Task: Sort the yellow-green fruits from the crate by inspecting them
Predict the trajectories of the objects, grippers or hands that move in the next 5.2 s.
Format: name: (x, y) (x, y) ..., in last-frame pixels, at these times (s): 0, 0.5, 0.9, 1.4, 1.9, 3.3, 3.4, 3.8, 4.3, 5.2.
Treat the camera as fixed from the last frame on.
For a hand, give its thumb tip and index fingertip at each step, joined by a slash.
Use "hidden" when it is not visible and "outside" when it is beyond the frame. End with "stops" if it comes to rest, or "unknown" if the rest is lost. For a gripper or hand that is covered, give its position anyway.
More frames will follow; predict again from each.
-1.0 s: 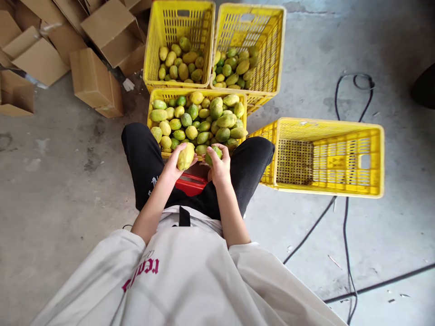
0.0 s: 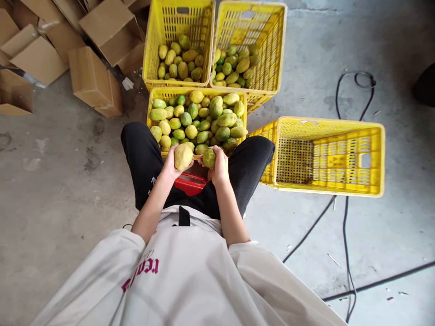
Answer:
green oval fruit: (209, 158) (211, 155) (210, 157) (204, 162) outside hidden hidden hidden hidden hidden
ridged yellow fruit: (155, 134) (155, 134) (155, 134) (155, 134) (155, 134) (155, 134) (155, 134) (153, 140) (192, 189) (189, 173)
left hand: (178, 143)/(190, 144) (185, 146)/(192, 147) (178, 141)/(183, 143) (181, 146)/(183, 146) (176, 150)/(180, 150) (187, 151)/(185, 152) (180, 145)/(181, 143) (162, 140)/(158, 130) (202, 175)/(201, 177) (194, 165)/(197, 168)
right hand: (214, 138)/(208, 150) (210, 141)/(209, 145) (210, 140)/(211, 147) (204, 150)/(204, 156) (311, 40)/(284, 70) (217, 162)/(220, 157) (216, 163)/(219, 159) (213, 163)/(218, 159) (211, 161)/(216, 159) (200, 141)/(201, 134)

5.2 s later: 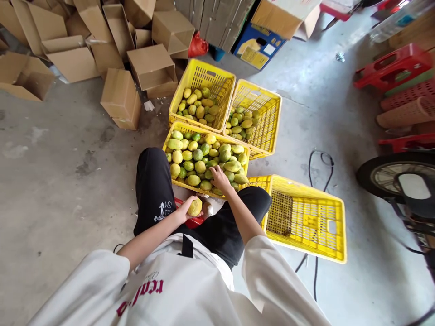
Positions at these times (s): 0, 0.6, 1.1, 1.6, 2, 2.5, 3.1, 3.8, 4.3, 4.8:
ridged yellow fruit: (194, 207) (194, 196) (190, 191) (189, 192) (193, 196) stops
bumpy green fruit: (213, 169) (222, 198) (213, 198) (210, 199) (208, 199) (208, 199) (207, 197) (208, 191) (205, 191) (209, 193)
left hand: (197, 197)/(199, 202) (190, 186)/(195, 188) (184, 178)/(193, 178) (185, 179)/(191, 178) (192, 181)/(191, 184) (186, 184)/(193, 185) (190, 183)/(191, 186) unknown
right hand: (206, 176)/(209, 170) (228, 186)/(222, 189) (223, 185)/(214, 187) (214, 188)/(214, 189) (212, 189)/(210, 189) (210, 193)/(210, 190) (210, 189)/(208, 189) (205, 185)/(206, 188) (206, 188)/(206, 182) (213, 185)/(208, 181)

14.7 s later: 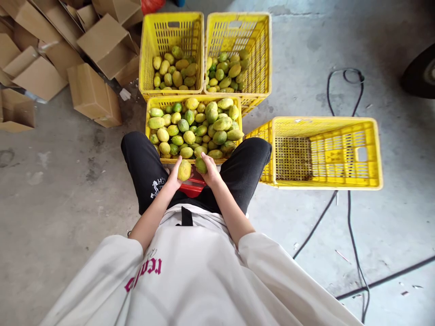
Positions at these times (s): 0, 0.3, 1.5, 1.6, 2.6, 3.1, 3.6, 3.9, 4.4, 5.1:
pale yellow-green elongated fruit: (156, 123) (156, 123) (156, 123) (156, 123) (157, 122) (157, 124) (175, 156) (177, 168) stops
small yellow-green fruit: hidden hidden hidden hidden hidden hidden (223, 126) (213, 155) (210, 162) (210, 163)
left hand: (181, 156)/(187, 161) (184, 160)/(184, 162) (185, 163)/(186, 167) (184, 161)/(186, 164) (163, 130)/(162, 121) (163, 127)/(159, 122) (182, 144)/(177, 148) (177, 155)/(177, 158) (185, 156)/(181, 160) (179, 150)/(179, 160)
right hand: (198, 147)/(201, 156) (200, 153)/(200, 158) (245, 115)/(243, 110) (242, 129)/(242, 123) (232, 135)/(232, 136) (214, 131)/(220, 121) (219, 118)/(219, 122) (212, 145)/(212, 144) (209, 150)/(205, 152) (210, 150)/(207, 154)

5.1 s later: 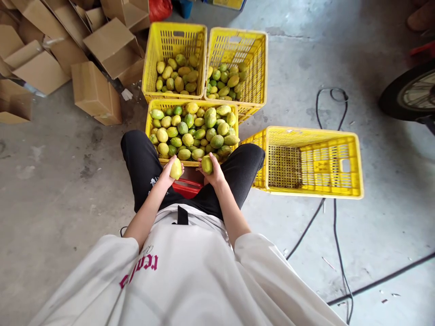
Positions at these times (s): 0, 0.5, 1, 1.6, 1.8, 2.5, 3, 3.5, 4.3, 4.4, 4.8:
left hand: (178, 150)/(177, 160) (174, 154)/(179, 159) (183, 157)/(182, 160) (181, 157)/(182, 162) (179, 157)/(183, 161) (183, 160)/(179, 163) (174, 158)/(179, 162) (175, 158)/(178, 160) (176, 158)/(176, 161) (175, 157)/(177, 161) (174, 153)/(179, 159)

